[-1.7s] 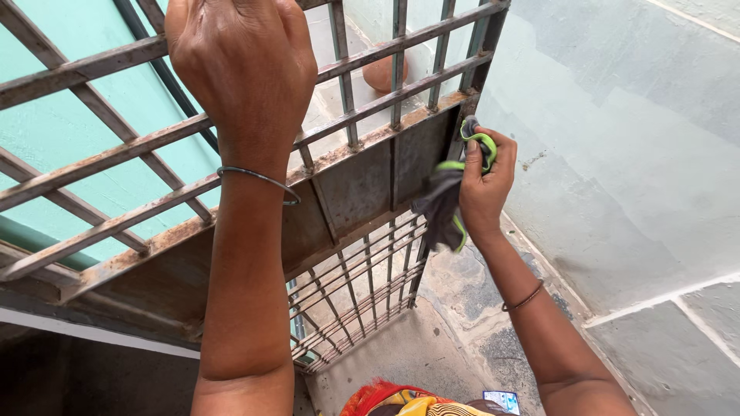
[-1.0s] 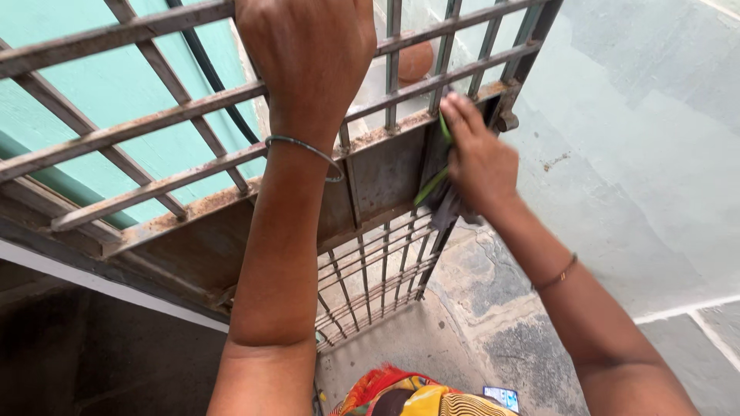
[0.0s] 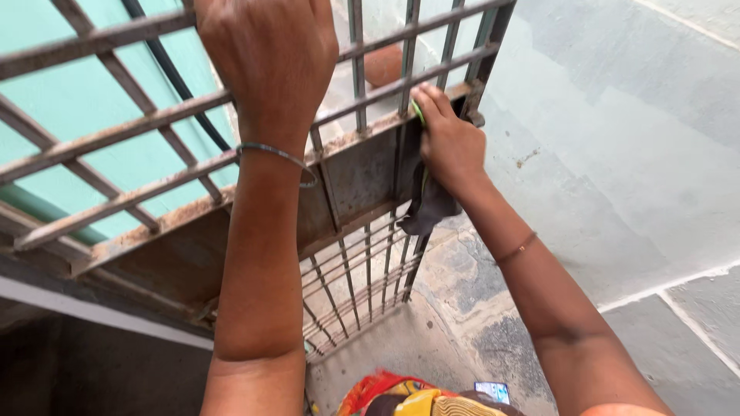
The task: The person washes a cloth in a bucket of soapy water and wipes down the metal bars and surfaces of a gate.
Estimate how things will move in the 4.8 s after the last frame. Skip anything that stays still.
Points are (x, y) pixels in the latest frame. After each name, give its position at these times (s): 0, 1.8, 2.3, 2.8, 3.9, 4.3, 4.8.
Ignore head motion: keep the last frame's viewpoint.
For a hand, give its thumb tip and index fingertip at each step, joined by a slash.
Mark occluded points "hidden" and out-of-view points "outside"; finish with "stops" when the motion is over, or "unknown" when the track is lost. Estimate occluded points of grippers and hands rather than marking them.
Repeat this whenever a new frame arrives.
grey cloth with green trim: (430, 191) (381, 210) (346, 204) (365, 231) (310, 241) (311, 203) (310, 196)
right hand: (434, 137)/(414, 98) (385, 162)/(378, 118) (349, 170)/(335, 128) (377, 197)/(352, 162) (331, 189)/(336, 172) (271, 230)/(282, 184) (281, 195)/(277, 169)

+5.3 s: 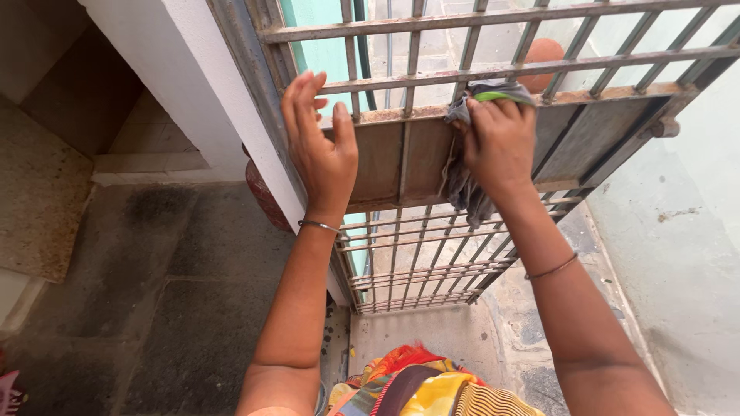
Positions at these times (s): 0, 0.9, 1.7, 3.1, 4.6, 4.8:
grey cloth with green trim: (480, 136) (482, 147) (443, 131) (400, 139) (358, 153) (353, 162)
rusty metal barred gate: (474, 153) (478, 152) (476, 149) (479, 149) (487, 143) (486, 149)
left hand: (339, 103)/(327, 73) (340, 77)/(341, 72) (351, 76)/(344, 73) (348, 79)/(347, 70) (227, 172)/(257, 151) (227, 190)/(252, 171)
right hand: (461, 121)/(470, 100) (481, 140)/(478, 115) (401, 145)/(432, 98) (379, 164)/(385, 117) (343, 174)/(341, 132) (339, 178)/(337, 139)

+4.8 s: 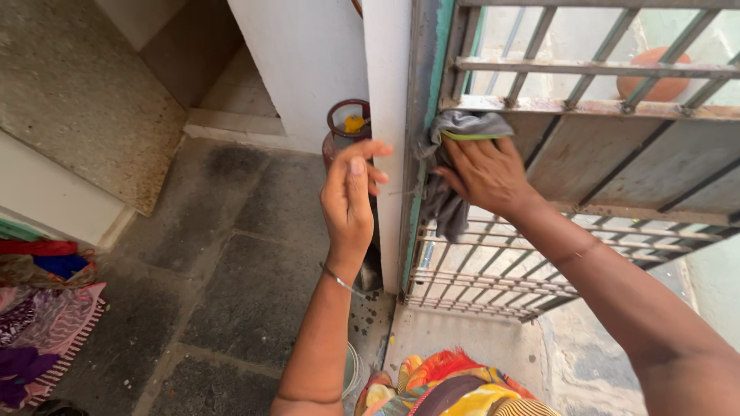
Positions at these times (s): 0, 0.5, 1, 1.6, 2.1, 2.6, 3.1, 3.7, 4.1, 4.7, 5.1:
grey cloth with green trim: (456, 156) (428, 172) (471, 144) (455, 170) (430, 183) (424, 190) (420, 203) (419, 202) (431, 193) (435, 205) (448, 202)
left hand: (354, 160)/(377, 146) (360, 180)/(379, 168) (356, 190)/(374, 180) (391, 202)/(404, 192) (382, 212)/(396, 205) (355, 224)/(369, 216) (361, 221)/(373, 216) (383, 224)/(393, 220) (380, 219)/(390, 216) (369, 218)/(380, 215) (379, 216)/(390, 212)
right hand: (437, 170)/(444, 131) (425, 180)/(418, 153) (432, 160)/(456, 135) (457, 168)/(456, 148) (435, 137)/(449, 132) (438, 140)/(444, 145) (428, 183)/(429, 170) (424, 193)/(426, 177) (419, 203)/(417, 188) (440, 216)/(441, 206) (443, 216)/(436, 198)

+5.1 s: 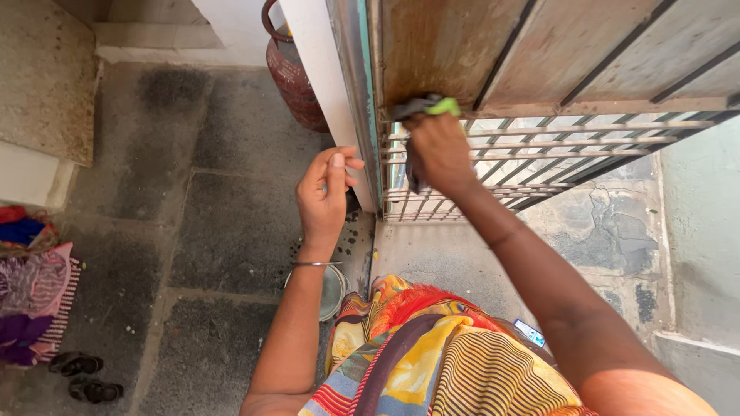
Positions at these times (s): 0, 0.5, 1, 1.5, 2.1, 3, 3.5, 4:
grey cloth with green trim: (421, 125) (489, 136) (513, 130) (507, 152) (527, 172) (547, 146) (562, 144) (593, 147)
rusty metal barred gate: (595, 52) (621, 56) (606, 63) (606, 63) (606, 63) (571, 68) (572, 64) (577, 69)
left hand: (337, 157)/(351, 149) (358, 158)/(370, 151) (398, 151)/(411, 149) (399, 152)/(411, 148) (523, 167)/(516, 153) (514, 167)/(501, 167) (539, 182)/(529, 173) (539, 178)/(528, 168)
right hand: (416, 142)/(406, 121) (483, 134)/(486, 122) (484, 151)/(491, 138) (516, 152)/(515, 145) (571, 155)/(583, 137) (568, 159)/(573, 138) (572, 164)/(580, 137) (601, 163)/(618, 136)

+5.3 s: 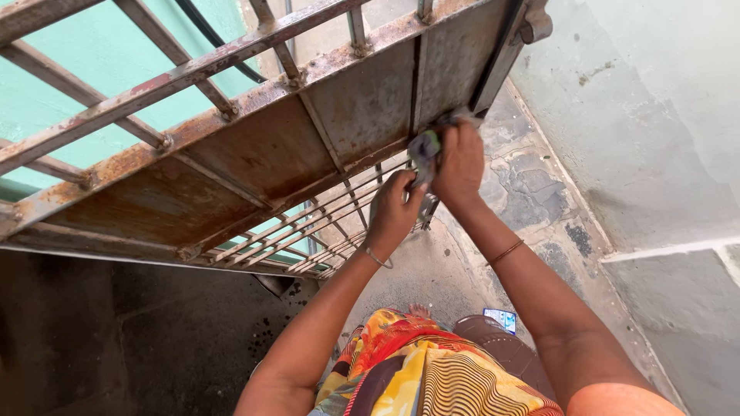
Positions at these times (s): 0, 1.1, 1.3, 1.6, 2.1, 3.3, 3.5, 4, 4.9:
grey cloth with green trim: (430, 146) (454, 146) (469, 112) (402, 189) (200, 339) (202, 332) (195, 361) (188, 389) outside
rusty metal barred gate: (321, 129) (319, 123) (219, 274) stops
left hand: (422, 188)/(415, 185) (429, 157)/(420, 150) (433, 150)/(424, 142) (367, 208)/(361, 203) (161, 369)/(163, 363) (185, 371)/(191, 366) (190, 380)/(204, 362) (187, 397)/(190, 386) outside
right hand: (439, 151)/(448, 128) (478, 110)/(491, 96) (492, 92)/(507, 79) (427, 172)/(429, 157) (220, 323)/(220, 305) (196, 336)/(191, 332) (188, 367)/(184, 362) (176, 401)/(176, 392) outside

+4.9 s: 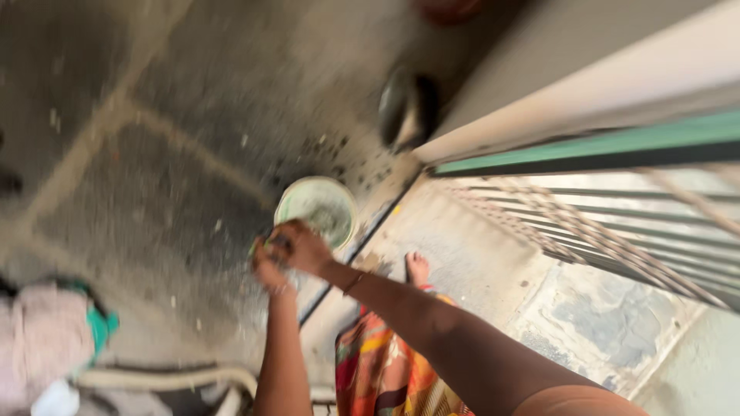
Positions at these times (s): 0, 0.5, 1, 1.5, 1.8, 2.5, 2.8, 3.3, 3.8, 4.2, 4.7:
grey cloth with green trim: (275, 244) (535, 257) outside outside outside outside outside outside outside outside outside
rusty metal barred gate: (624, 225) (624, 225) (624, 225) (624, 225) outside outside outside stops
left hand: (259, 240)/(266, 235) (540, 255)/(525, 232) outside outside outside outside outside outside outside outside outside
right hand: (274, 247)/(277, 235) (567, 285)/(551, 223) outside outside outside outside outside outside outside outside outside

